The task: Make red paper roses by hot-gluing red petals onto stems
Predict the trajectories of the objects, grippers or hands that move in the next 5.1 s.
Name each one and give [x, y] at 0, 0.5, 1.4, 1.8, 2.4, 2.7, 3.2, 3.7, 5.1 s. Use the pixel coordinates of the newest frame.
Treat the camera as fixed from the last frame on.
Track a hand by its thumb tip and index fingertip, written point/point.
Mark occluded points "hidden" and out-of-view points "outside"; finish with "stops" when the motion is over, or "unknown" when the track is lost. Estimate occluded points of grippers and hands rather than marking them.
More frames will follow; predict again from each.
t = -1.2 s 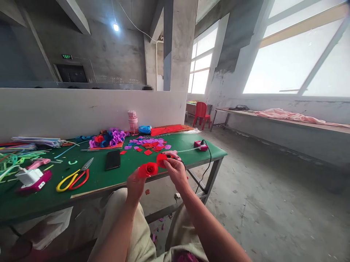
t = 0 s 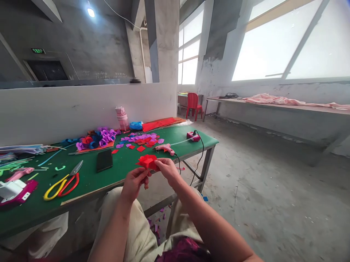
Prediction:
right hand: [156, 163]/[158, 168] [154, 163]/[154, 170] [151, 163]/[145, 167] [151, 163]/[145, 167] [152, 163]/[147, 167] [153, 162]/[148, 167] [154, 161]/[148, 168] [156, 160]/[148, 167] [148, 172]/[147, 168]

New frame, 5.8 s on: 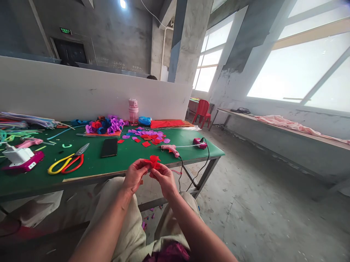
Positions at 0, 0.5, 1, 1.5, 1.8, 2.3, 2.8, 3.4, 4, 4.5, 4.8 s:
red paper rose: [154, 162] [155, 161] [154, 161] [153, 162] [154, 162] [153, 162] [150, 159] [149, 157] stops
left hand: [151, 165]/[149, 164] [149, 163]/[148, 162] [151, 164]/[151, 163] [150, 164]/[150, 160] [150, 165]/[150, 164] [151, 166]/[150, 163] [150, 164]/[148, 161] [150, 162]/[146, 159] [146, 160]/[143, 159] [151, 163]/[151, 162] [153, 165]/[151, 162]
right hand: [152, 169]/[152, 164] [154, 168]/[153, 164] [152, 169]/[152, 163] [152, 170]/[152, 163] [152, 170]/[153, 163] [152, 170]/[152, 164] [151, 169]/[152, 164] [151, 168]/[150, 162] [151, 169]/[151, 167] [152, 169]/[150, 171] [151, 169]/[149, 172]

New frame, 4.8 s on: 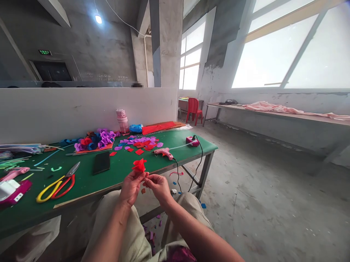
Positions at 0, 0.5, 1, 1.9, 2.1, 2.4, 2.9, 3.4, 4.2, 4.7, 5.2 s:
red paper rose: [139, 166] [134, 165] [128, 165] [128, 166] [129, 166] [131, 165] [131, 165] [131, 165] [131, 166] [131, 166] [128, 165]
pink hot glue gun: [164, 152] [164, 152] [165, 147] [152, 170] [150, 170] [150, 170] [150, 170] [150, 171] [148, 172] [151, 173] [154, 167]
left hand: [145, 173]/[144, 171] [141, 171]/[139, 169] [135, 170]/[134, 168] [134, 172]/[135, 168] [136, 172]/[136, 169] [137, 172]/[137, 169] [137, 172]/[138, 168] [137, 172]/[138, 169] [137, 172]/[138, 169] [137, 173]/[136, 169] [135, 170]/[135, 168]
right hand: [144, 178]/[143, 181] [170, 153]/[170, 153] [165, 154]/[166, 153] [156, 179]/[152, 175] [153, 180]/[149, 172] [153, 180]/[150, 168] [154, 180]/[150, 166] [154, 181]/[150, 166] [154, 182]/[151, 165] [156, 183]/[152, 171] [157, 177]/[155, 168]

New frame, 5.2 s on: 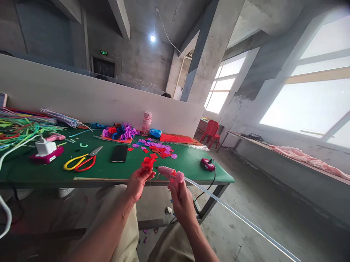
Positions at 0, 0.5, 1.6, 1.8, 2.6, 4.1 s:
pink hot glue gun: [172, 175] [170, 174] [171, 174] [171, 174] [182, 164] [185, 166]
right hand: [173, 186]/[172, 176] [171, 185]/[171, 173] [172, 184]/[173, 172] [171, 185]/[173, 173] [181, 164]/[183, 171] [157, 180]/[154, 170]

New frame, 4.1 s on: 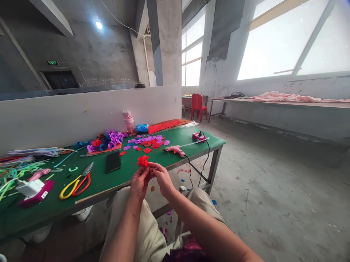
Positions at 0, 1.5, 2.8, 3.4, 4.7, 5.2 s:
right hand: [153, 173]/[147, 165] [156, 175]/[154, 176] [170, 183]/[170, 186] [170, 182]/[172, 184] [166, 186]/[166, 186] [163, 185]/[159, 191]

